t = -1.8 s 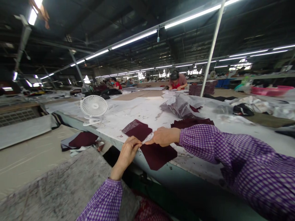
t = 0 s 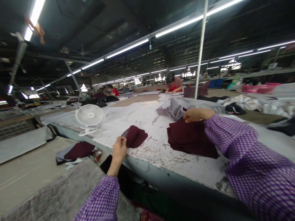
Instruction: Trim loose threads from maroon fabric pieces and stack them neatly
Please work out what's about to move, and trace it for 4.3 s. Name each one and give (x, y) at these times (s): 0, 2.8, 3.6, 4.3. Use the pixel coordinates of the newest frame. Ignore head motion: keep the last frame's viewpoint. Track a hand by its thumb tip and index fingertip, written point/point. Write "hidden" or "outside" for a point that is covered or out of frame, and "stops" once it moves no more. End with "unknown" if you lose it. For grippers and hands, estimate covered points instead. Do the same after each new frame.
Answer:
maroon fabric piece: (134, 136) (133, 136) (157, 161) (158, 163)
left hand: (125, 139)/(126, 140) (138, 155)/(146, 145) (151, 144)/(153, 142) (153, 145)/(157, 146)

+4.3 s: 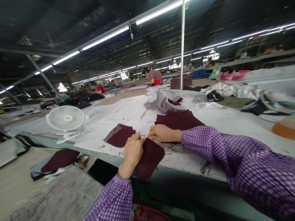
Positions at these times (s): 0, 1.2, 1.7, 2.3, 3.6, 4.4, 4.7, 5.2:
maroon fabric piece: (148, 158) (147, 157) (144, 159) (146, 158) (141, 161) (140, 162) (140, 162) (142, 160)
left hand: (142, 141)/(146, 141) (142, 139)/(146, 141) (139, 141)/(143, 143) (139, 143)/(142, 144) (127, 151)/(130, 154) (125, 153)/(129, 153) (120, 155)/(124, 152) (126, 158)/(131, 153)
right hand: (151, 137)/(149, 139) (150, 137)/(147, 141) (150, 136)/(144, 137) (153, 138)/(145, 141) (146, 142)/(134, 148) (145, 141)/(131, 150) (143, 142)/(130, 152) (143, 146)/(142, 145)

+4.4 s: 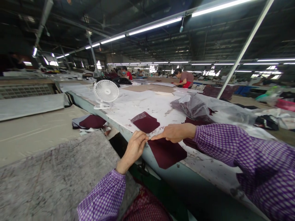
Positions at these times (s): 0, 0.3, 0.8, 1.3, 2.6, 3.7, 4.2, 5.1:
maroon fabric piece: (166, 152) (167, 152) (167, 152) (207, 136) (212, 128) stops
maroon fabric piece: (145, 122) (145, 122) (145, 122) (145, 122) (145, 121) (157, 128) (163, 130) (163, 149)
left hand: (147, 138)/(150, 140) (143, 139)/(146, 138) (147, 143)/(151, 141) (152, 130)/(150, 128) (142, 124)/(142, 125) (152, 140)/(154, 141) (149, 123)/(146, 122) (163, 131)/(163, 129)
right hand: (168, 137)/(151, 138) (166, 137)/(150, 140) (163, 140)/(163, 139) (202, 128)/(196, 122) (154, 124)/(152, 126) (164, 116)/(157, 123) (170, 138)/(158, 121) (168, 142)/(163, 135)

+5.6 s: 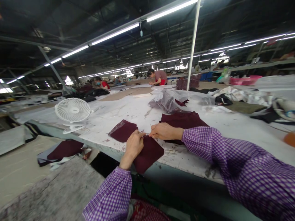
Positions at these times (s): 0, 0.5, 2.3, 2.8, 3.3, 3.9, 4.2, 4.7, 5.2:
maroon fabric piece: (147, 154) (149, 153) (146, 154) (142, 155) (142, 156) (140, 158) (138, 158) (139, 159) (148, 154)
left hand: (142, 136)/(146, 134) (142, 137)/(145, 132) (135, 141)/(139, 143) (132, 144)/(136, 143) (132, 145)/(136, 144) (129, 144)/(131, 144) (130, 145)/(132, 147) (129, 142)/(131, 142) (126, 139)/(127, 139)

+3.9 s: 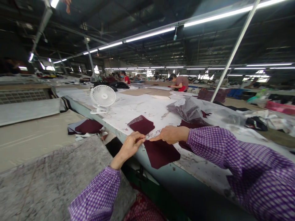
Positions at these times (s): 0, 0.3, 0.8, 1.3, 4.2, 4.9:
maroon fabric piece: (161, 153) (161, 152) (160, 154) (167, 152) (207, 133) (207, 133)
maroon fabric piece: (141, 125) (141, 125) (141, 125) (141, 125) (136, 121) (139, 129)
left hand: (144, 139)/(146, 140) (145, 139)/(147, 143) (145, 137)/(146, 138) (142, 133)/(143, 134) (130, 121)/(130, 123) (138, 132)/(138, 134)
right hand: (166, 138)/(150, 140) (165, 138)/(149, 139) (159, 139)/(147, 139) (166, 138)/(164, 136) (137, 129)/(137, 128) (145, 117)/(143, 121)

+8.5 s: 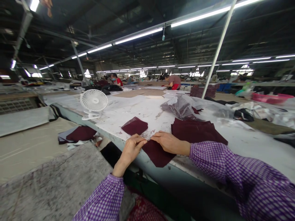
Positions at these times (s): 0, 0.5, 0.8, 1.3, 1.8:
left hand: (146, 141)/(148, 142) (145, 143)/(147, 144) (143, 144)/(144, 145) (142, 144)/(143, 147) (137, 137)/(140, 135)
right hand: (159, 141)/(150, 140) (160, 143)/(146, 142) (160, 143)/(146, 142) (159, 142)/(145, 143) (154, 146)/(147, 139)

